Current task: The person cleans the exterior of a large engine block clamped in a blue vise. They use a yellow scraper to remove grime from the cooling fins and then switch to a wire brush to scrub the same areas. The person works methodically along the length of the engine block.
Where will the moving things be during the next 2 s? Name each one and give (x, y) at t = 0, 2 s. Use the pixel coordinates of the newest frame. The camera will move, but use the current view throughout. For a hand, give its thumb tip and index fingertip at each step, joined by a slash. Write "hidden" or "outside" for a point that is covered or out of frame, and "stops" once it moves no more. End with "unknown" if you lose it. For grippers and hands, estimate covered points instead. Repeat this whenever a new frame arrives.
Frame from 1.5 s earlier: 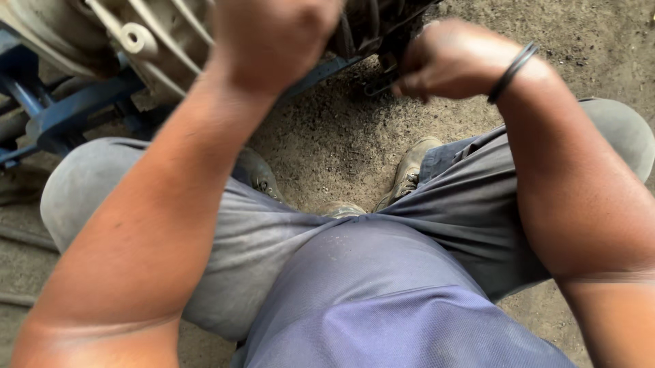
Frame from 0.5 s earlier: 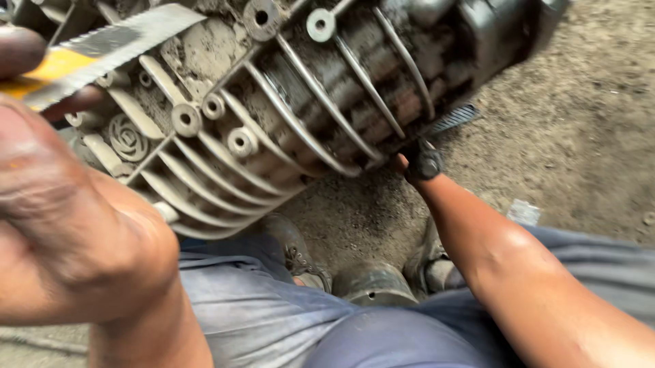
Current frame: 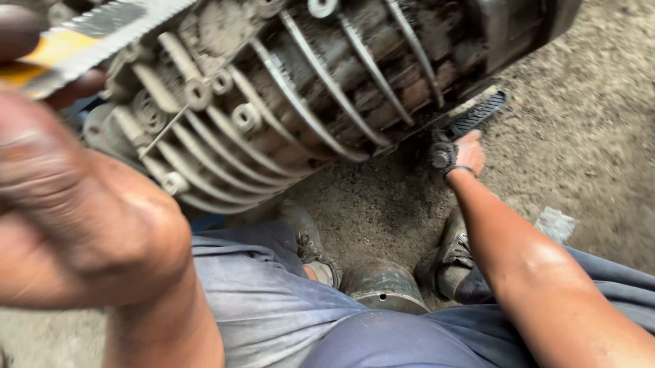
metal wire brush: (473, 117) outside
left hand: (162, 134)/(148, 121) outside
right hand: (447, 137)/(465, 144) (338, 232)/(371, 213)

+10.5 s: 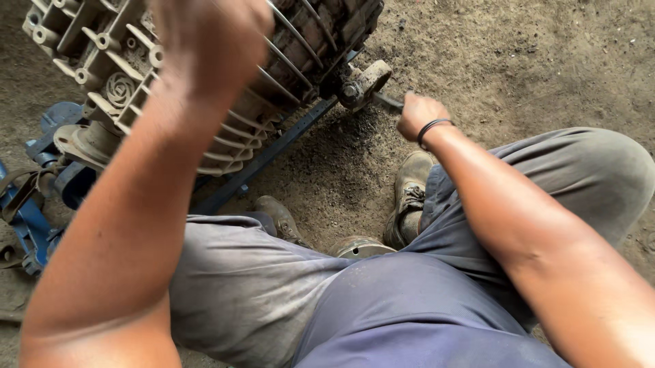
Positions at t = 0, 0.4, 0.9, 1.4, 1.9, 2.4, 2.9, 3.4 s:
yellow saw-blade scraper: hidden (319, 50) (355, 13) (295, 19) hidden hidden hidden (316, 35)
metal wire brush: (391, 103) (378, 150) stops
left hand: outside/(249, 15) outside/(336, 5) (367, 16)/(362, 1) (326, 36)/(316, 45) (332, 51)/(319, 47) (331, 44)/(325, 36) unknown
right hand: (409, 117)/(412, 108) (343, 64)/(338, 39) (341, 27)/(347, 32) (325, 56)/(327, 54) (338, 54)/(342, 54) (334, 44)/(339, 45) (330, 43)/(331, 44) (327, 47)/(326, 50)

